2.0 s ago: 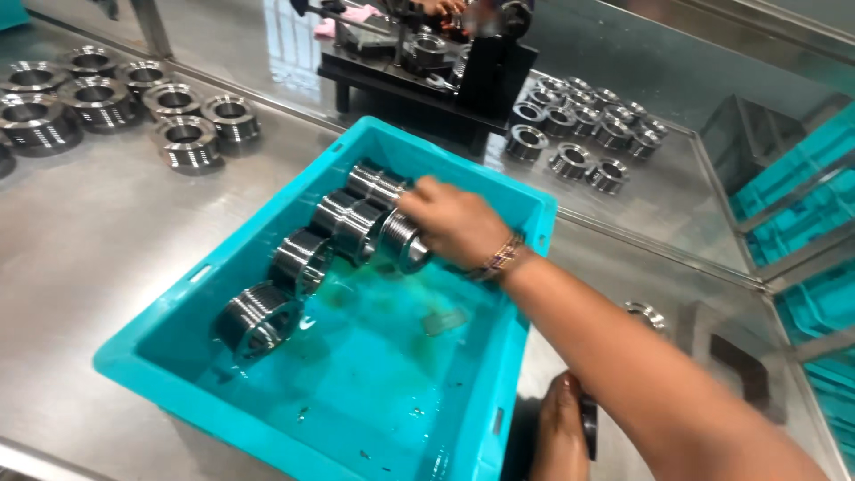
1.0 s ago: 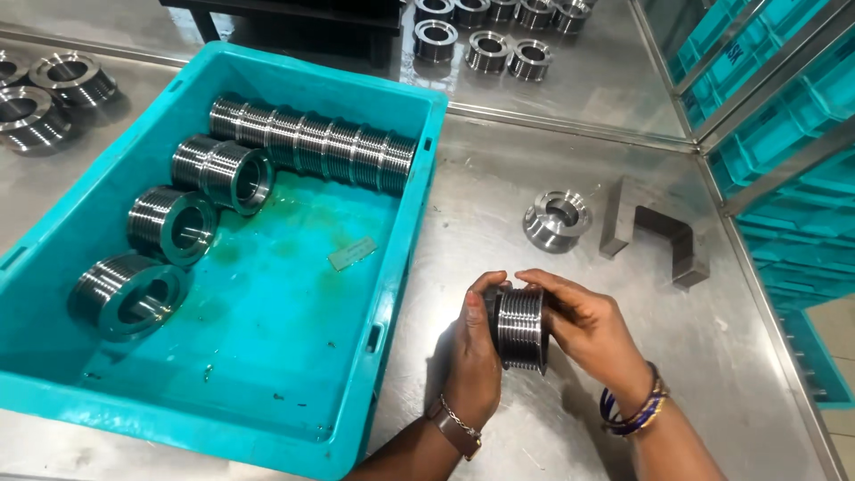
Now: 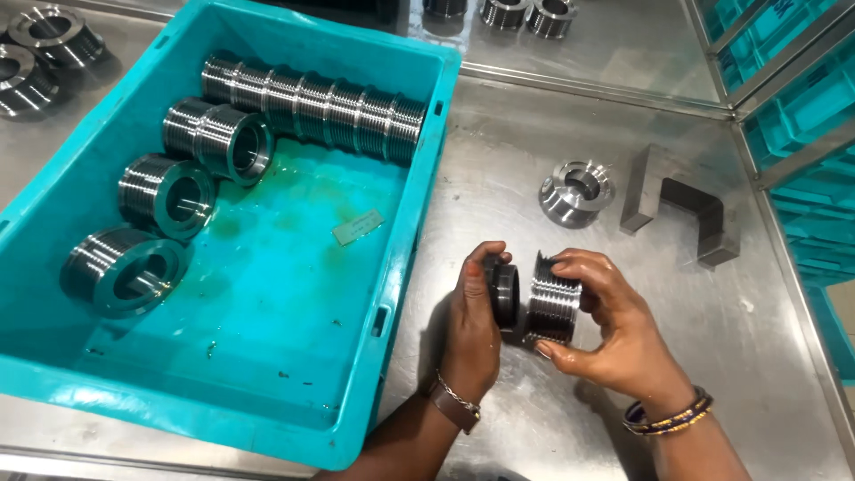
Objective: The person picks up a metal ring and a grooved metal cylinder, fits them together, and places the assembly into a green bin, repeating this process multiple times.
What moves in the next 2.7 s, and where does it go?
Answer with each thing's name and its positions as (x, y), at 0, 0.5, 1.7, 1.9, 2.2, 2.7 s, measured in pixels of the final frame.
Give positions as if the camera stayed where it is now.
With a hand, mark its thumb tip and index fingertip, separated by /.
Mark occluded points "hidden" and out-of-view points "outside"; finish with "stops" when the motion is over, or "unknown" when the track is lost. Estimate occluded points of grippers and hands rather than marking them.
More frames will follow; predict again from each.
grooved steel pulley: (554, 301) (548, 305) (661, 246) (677, 230) (683, 218) (673, 247)
left hand: (470, 268)/(504, 252) (500, 288)/(517, 242) (464, 263)/(503, 253) stops
right hand: (540, 353)/(550, 273) (533, 339)/(542, 268) (643, 260)/(662, 245) (650, 245)/(668, 233) (652, 236)/(670, 220) (646, 256)/(666, 241)

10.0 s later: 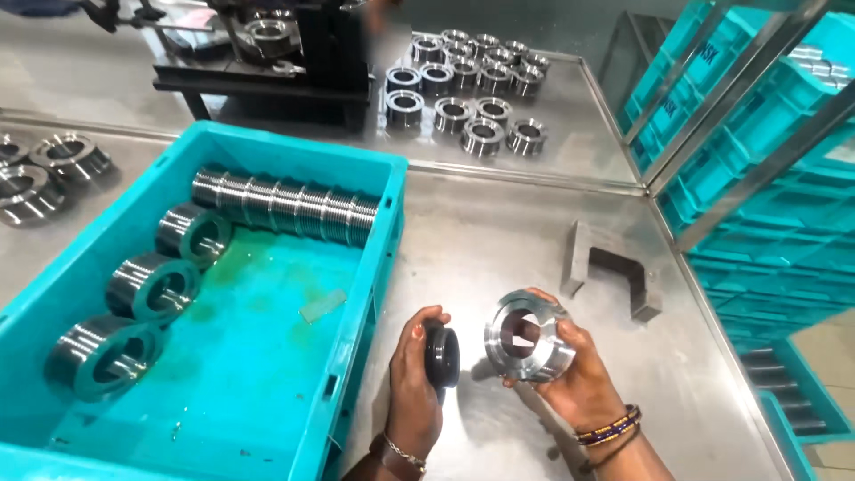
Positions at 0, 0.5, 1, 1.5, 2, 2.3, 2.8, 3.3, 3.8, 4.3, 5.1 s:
grooved steel pulley: (528, 338) (511, 348) (510, 341) (512, 357) (488, 358) (501, 354) (477, 357) (494, 351) (596, 310) (612, 278) (516, 280)
left hand: (416, 329)/(439, 313) (412, 325)/(442, 309) (411, 329)/(436, 309) (408, 334)/(433, 315) (416, 329)/(443, 311) (419, 329)/(446, 312) (424, 336)/(453, 313) (426, 334)/(447, 310) (418, 328)/(448, 309) (420, 326)/(448, 307) (431, 325)/(457, 310)
right hand: (563, 325)/(524, 294) (498, 364)/(519, 311) (487, 356)/(532, 315) (498, 375)/(527, 346) (484, 383)/(486, 313) (491, 378)/(508, 318) (466, 381)/(476, 322) (483, 374)/(505, 305) (587, 328)/(606, 310) (598, 296)/(606, 281) (520, 305)/(518, 279)

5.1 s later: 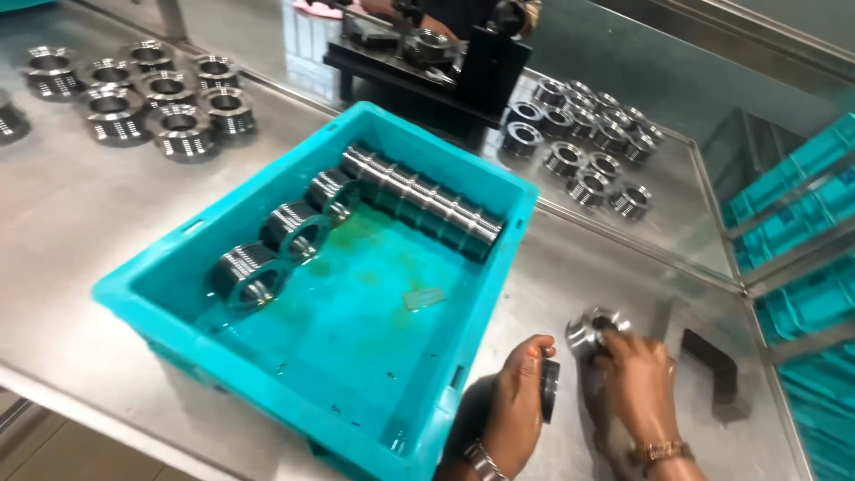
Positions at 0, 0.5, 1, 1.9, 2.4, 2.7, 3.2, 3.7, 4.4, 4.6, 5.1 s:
black round plug gauge: (549, 389) (546, 386) (544, 384) (570, 389) (578, 388) (583, 391) (547, 385) (553, 393) (553, 392) (553, 392) (542, 398)
grooved steel pulley: (597, 335) (613, 306) stops
grooved steel pulley: (333, 195) (342, 182) (398, 179) (577, 402) (584, 399) (585, 402) (629, 395) (684, 388) (704, 361) (705, 363) (624, 381)
right hand: (601, 361)/(605, 335) (367, 193)/(325, 159) (417, 187)/(408, 142) (597, 395)/(584, 369) (585, 411)/(585, 348) (593, 396)/(580, 352) (616, 416)/(639, 359) (672, 404)/(692, 391) (682, 374)/(698, 362) (683, 374)/(697, 362) (614, 401)/(631, 382)

